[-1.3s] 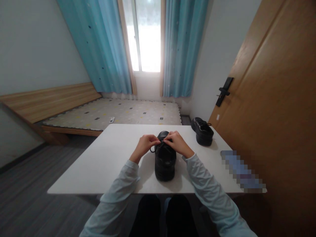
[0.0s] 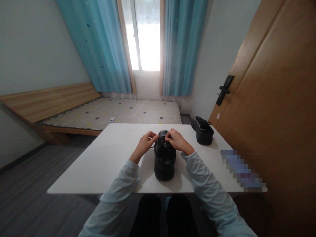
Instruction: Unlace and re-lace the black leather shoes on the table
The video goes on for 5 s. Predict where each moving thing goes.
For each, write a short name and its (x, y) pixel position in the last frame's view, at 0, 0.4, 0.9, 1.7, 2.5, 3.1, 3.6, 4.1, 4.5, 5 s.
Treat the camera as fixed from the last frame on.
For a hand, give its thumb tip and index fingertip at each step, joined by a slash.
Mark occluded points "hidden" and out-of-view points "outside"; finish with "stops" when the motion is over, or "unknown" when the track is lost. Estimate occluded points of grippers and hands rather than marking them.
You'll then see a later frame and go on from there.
black shoelace: (162, 142) (164, 142) (168, 138) (169, 138) (169, 140) (171, 141) (171, 140) (170, 141) stops
left hand: (159, 137)/(157, 139) (161, 139)/(157, 143) (160, 139)/(158, 137) (166, 149)/(166, 139) (165, 151)/(165, 137) (167, 145)/(169, 143) (168, 144)/(170, 142) (169, 145)/(169, 143) (169, 145)/(168, 143) (164, 139)/(165, 140)
right hand: (166, 139)/(165, 140) (168, 137)/(168, 138) (178, 128)/(179, 130) (190, 118)/(190, 122) (178, 138)/(178, 139) (176, 143)/(174, 140) (173, 143)/(174, 139) (172, 143)/(172, 139) (171, 147)/(170, 140) (171, 148)/(179, 141)

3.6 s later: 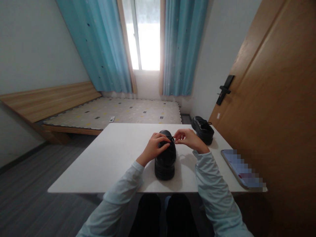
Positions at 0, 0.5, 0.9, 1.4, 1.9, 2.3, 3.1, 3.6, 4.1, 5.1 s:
black shoelace: (172, 140) (171, 141) (170, 143) (170, 141) (168, 145) (168, 147) (166, 142) stops
left hand: (169, 144)/(170, 142) (170, 145)/(169, 143) (170, 145)/(169, 143) (165, 139)/(166, 140) (163, 145)/(163, 149) (164, 152)/(162, 154) (162, 137)/(160, 138) (163, 138)/(160, 140) (159, 137)/(157, 140) (163, 139)/(162, 139)
right hand: (174, 143)/(175, 139) (173, 143)/(173, 139) (172, 147)/(171, 140) (172, 148)/(179, 141) (172, 148)/(180, 148) (172, 148)/(179, 144) (169, 135)/(172, 137) (167, 136)/(171, 139) (170, 137)/(175, 139) (169, 136)/(172, 137)

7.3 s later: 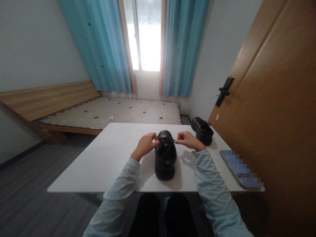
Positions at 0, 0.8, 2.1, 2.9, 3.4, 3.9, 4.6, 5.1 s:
left hand: (157, 141)/(157, 142) (157, 141)/(156, 145) (164, 140)/(160, 142) (158, 144)/(156, 146) (163, 141)/(165, 140) (165, 140)/(163, 141) (160, 140)/(158, 142) (158, 143)/(156, 145)
right hand: (177, 142)/(179, 143) (177, 144)/(180, 145) (171, 138)/(174, 140) (176, 141)/(180, 143) (173, 141)/(175, 141) (167, 138)/(171, 139) (172, 138)/(177, 139) (175, 142)/(179, 142)

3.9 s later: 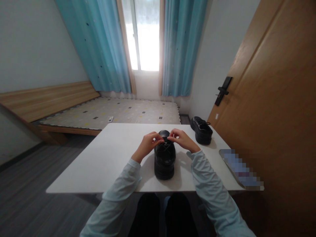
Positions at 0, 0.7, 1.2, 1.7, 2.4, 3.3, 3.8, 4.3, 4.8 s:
black shoelace: (166, 142) (166, 142) (166, 143) (166, 144) (170, 142) (169, 142) (168, 142) (166, 142) (168, 149)
left hand: (164, 140)/(162, 141) (159, 140)/(158, 142) (157, 143)/(155, 145) (158, 143)/(156, 145) (164, 151)/(172, 143) (167, 142)/(170, 143) (168, 141)/(171, 143) (169, 149)/(174, 151) (169, 159)/(174, 161)
right hand: (167, 138)/(170, 139) (171, 138)/(176, 139) (174, 142)/(178, 142) (172, 141)/(177, 142) (173, 145)/(171, 138) (164, 146)/(161, 139) (161, 144)/(162, 138) stops

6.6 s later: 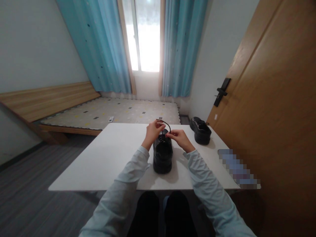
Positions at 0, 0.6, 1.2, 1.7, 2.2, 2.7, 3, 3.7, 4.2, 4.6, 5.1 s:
black shoelace: (165, 130) (166, 134) (163, 132) (164, 136) (167, 137) (166, 135) (165, 135) (164, 137) (162, 138) (163, 139) (164, 140)
left hand: (165, 126)/(164, 123) (163, 136)/(160, 139) (164, 133)/(163, 132) (163, 133)/(161, 133) (166, 140)/(164, 137) (165, 138)/(164, 138) (164, 138)/(160, 139) (156, 127)/(158, 133) (152, 127)/(150, 133) (156, 131)/(153, 136) (161, 139)/(160, 138)
right hand: (166, 135)/(166, 137) (166, 134)/(167, 132) (162, 135)/(162, 136) (162, 137)/(162, 137) (164, 135)/(164, 133) (165, 134)/(164, 133) (168, 132)/(165, 133) (173, 127)/(172, 135) (173, 128)/(175, 136) (176, 127)/(174, 139) (175, 135)/(170, 139)

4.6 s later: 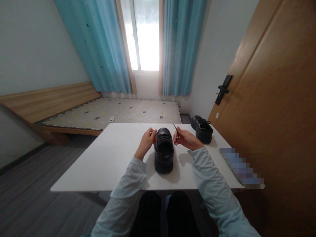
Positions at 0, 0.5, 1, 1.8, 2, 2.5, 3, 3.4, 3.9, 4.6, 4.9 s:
left hand: (158, 130)/(154, 135) (163, 139)/(162, 137) (161, 140)/(161, 140) (158, 138)/(160, 141) (158, 137)/(161, 138) (162, 136)/(162, 135) (164, 138)/(163, 137) (165, 138)/(163, 138) (165, 138)/(163, 138) (160, 138)/(160, 140) (159, 139)/(159, 142)
right hand: (178, 127)/(176, 138) (178, 134)/(172, 139) (171, 145)/(174, 144) (170, 140)/(163, 137) (169, 138)/(163, 135) (169, 138)/(162, 138) (167, 140)/(161, 136) (167, 138)/(163, 136) (164, 137)/(166, 137) (169, 138)/(170, 139) (171, 139)/(172, 141)

